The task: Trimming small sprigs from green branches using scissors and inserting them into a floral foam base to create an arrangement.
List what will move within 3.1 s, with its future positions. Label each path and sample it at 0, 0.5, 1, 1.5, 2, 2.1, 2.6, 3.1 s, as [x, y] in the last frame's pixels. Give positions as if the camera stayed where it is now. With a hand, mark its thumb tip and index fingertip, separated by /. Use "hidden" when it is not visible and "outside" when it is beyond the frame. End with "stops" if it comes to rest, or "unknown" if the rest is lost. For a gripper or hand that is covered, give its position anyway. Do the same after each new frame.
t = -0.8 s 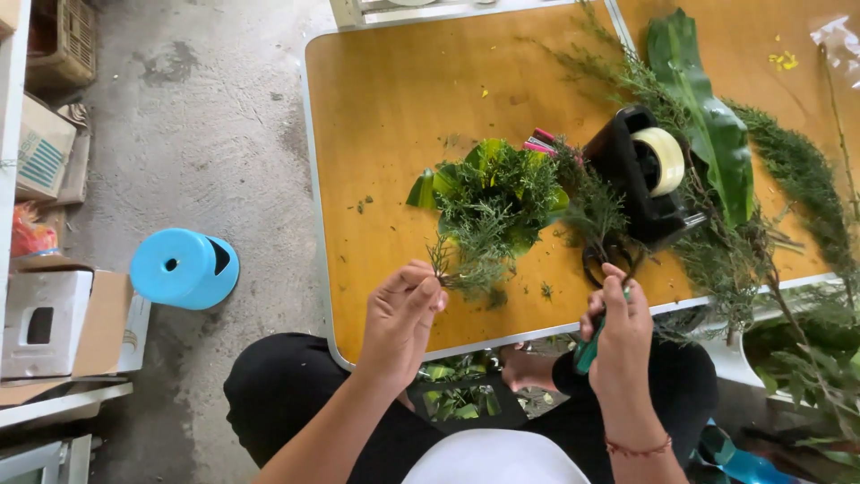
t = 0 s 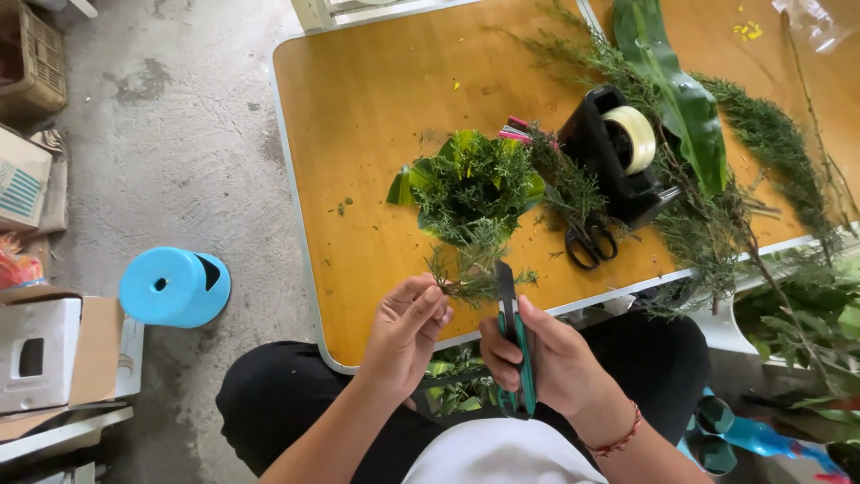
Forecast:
small evergreen sprig: [473, 277] [482, 280] [469, 283] [487, 288] [488, 317] [496, 315] [500, 302] [485, 288]
green and black utility knife: [516, 342] [520, 356] [523, 367] [529, 342] [561, 366] [572, 370] [568, 313] [566, 277]
left hand: [435, 295]/[436, 294] [457, 317]/[459, 310] [427, 306]/[430, 304] [451, 317]/[451, 313] [447, 331]/[451, 331] [453, 331]/[456, 332] [466, 331]/[468, 327] [450, 305]/[452, 308]
right hand: [520, 299]/[515, 354] [503, 311]/[496, 272] [519, 311]/[480, 319] [530, 315]/[501, 300] [570, 318]/[516, 298] [583, 330]/[514, 312] [558, 297]/[556, 261] [520, 297]/[513, 288]

